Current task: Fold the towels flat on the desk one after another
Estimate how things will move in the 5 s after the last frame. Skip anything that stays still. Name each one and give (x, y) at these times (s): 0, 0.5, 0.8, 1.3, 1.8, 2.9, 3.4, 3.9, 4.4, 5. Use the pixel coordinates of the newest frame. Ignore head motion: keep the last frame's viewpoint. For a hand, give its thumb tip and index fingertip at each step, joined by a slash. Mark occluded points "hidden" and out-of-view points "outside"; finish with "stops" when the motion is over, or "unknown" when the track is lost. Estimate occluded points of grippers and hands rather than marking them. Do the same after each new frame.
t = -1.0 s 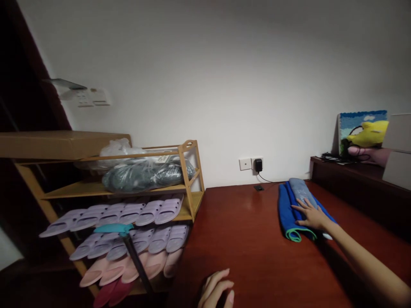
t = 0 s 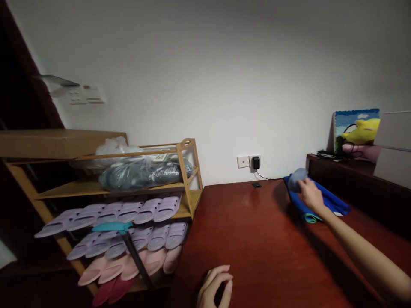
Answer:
gray-blue towel with lettering: (298, 180) (257, 237) (263, 264) (259, 256) (271, 260) (260, 261) (266, 263) (269, 258) (267, 257) (269, 264)
left hand: (230, 282)/(232, 281) (239, 280)/(246, 275) (248, 242)/(249, 242) (247, 245)/(244, 249) (234, 252)/(237, 230) unknown
right hand: (301, 193)/(297, 185) (285, 294)/(265, 273) (278, 267)/(270, 265) (257, 253)/(257, 252) (305, 236)/(306, 236) (286, 226)/(284, 212) (299, 223)/(294, 211) (310, 224)/(306, 214) (302, 224)/(301, 211) (320, 226)/(315, 212)

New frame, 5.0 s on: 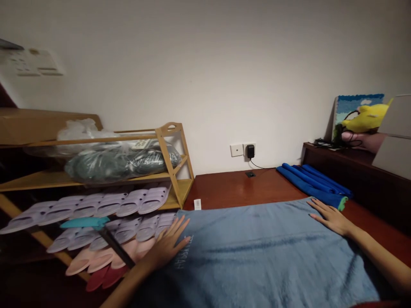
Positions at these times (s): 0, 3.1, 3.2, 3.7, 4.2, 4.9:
left hand: (188, 238)/(189, 221) (192, 292)/(201, 255) (202, 307)/(213, 268) outside/(226, 283) outside/(241, 283) (257, 215)/(255, 203)
right hand: (313, 216)/(308, 202) (353, 251)/(341, 227) (331, 235)/(320, 216) (307, 208)/(304, 199) (294, 209)/(294, 198) (304, 255)/(290, 232)

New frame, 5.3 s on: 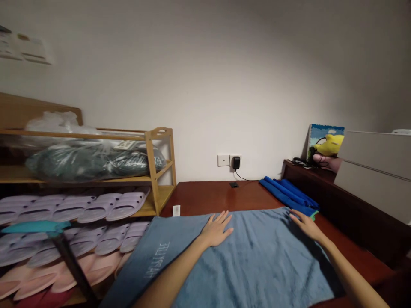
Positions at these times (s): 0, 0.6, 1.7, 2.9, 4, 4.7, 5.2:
gray-blue towel with lettering: (234, 258) (233, 258) (237, 262) stops
right hand: (291, 217)/(289, 213) (284, 210)/(285, 207) (304, 247)/(299, 229) (255, 220)/(255, 210) (279, 217)/(282, 210) (284, 215)/(284, 207) (311, 261)/(308, 238)

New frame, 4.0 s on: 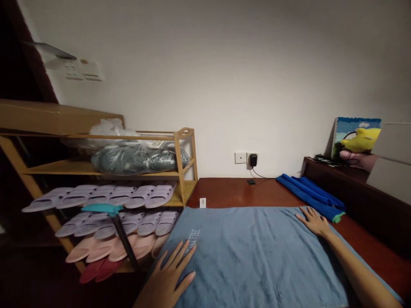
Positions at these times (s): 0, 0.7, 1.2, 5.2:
left hand: (191, 274)/(196, 249) (193, 273)/(198, 247) (193, 273)/(198, 247) (244, 188)/(248, 186)
right hand: (298, 215)/(301, 208) (304, 213)/(305, 205) (336, 261)/(332, 238) (322, 295)/(320, 278)

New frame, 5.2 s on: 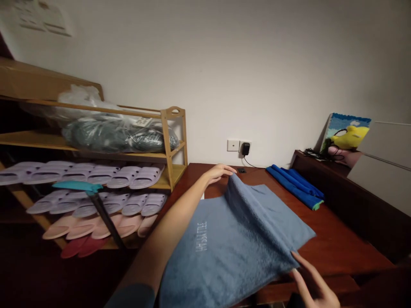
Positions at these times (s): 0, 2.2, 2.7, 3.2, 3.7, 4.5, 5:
gray-blue towel with lettering: (241, 233) (244, 254) (228, 244) (226, 245) (227, 243) (226, 239) (227, 237)
left hand: (233, 175)/(237, 173) (128, 156)/(140, 175) (186, 187)/(180, 197) (194, 194)/(190, 202) (197, 199)/(191, 201) (199, 191)/(196, 197) (216, 204)/(219, 193)
right hand: (294, 271)/(294, 256) (364, 194)/(358, 191) (275, 195)/(276, 203) (256, 199)/(259, 203) (255, 199)/(258, 202) (255, 197)/(258, 199) (239, 201)/(240, 192)

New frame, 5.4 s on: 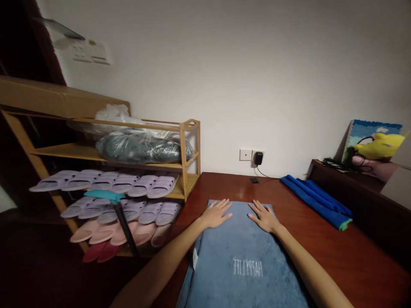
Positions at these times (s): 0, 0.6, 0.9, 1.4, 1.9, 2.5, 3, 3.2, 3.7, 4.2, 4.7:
gray-blue towel with lettering: (244, 250) (244, 250) (242, 249) (242, 251) (242, 252) (241, 252) (235, 257) (233, 253) (232, 241) (231, 231) (226, 209)
left hand: (232, 215)/(233, 204) (224, 209)/(222, 199) (222, 214)/(220, 202) (225, 228)/(225, 211) (220, 244)/(225, 222) (223, 270)/(229, 239) (212, 279)/(222, 245) (213, 273)/(222, 241) unknown
right hand: (250, 215)/(249, 204) (257, 213)/(258, 204) (259, 216)/(261, 205) (254, 241)/(253, 220) (256, 263)/(252, 235) (259, 271)/(254, 241) unknown

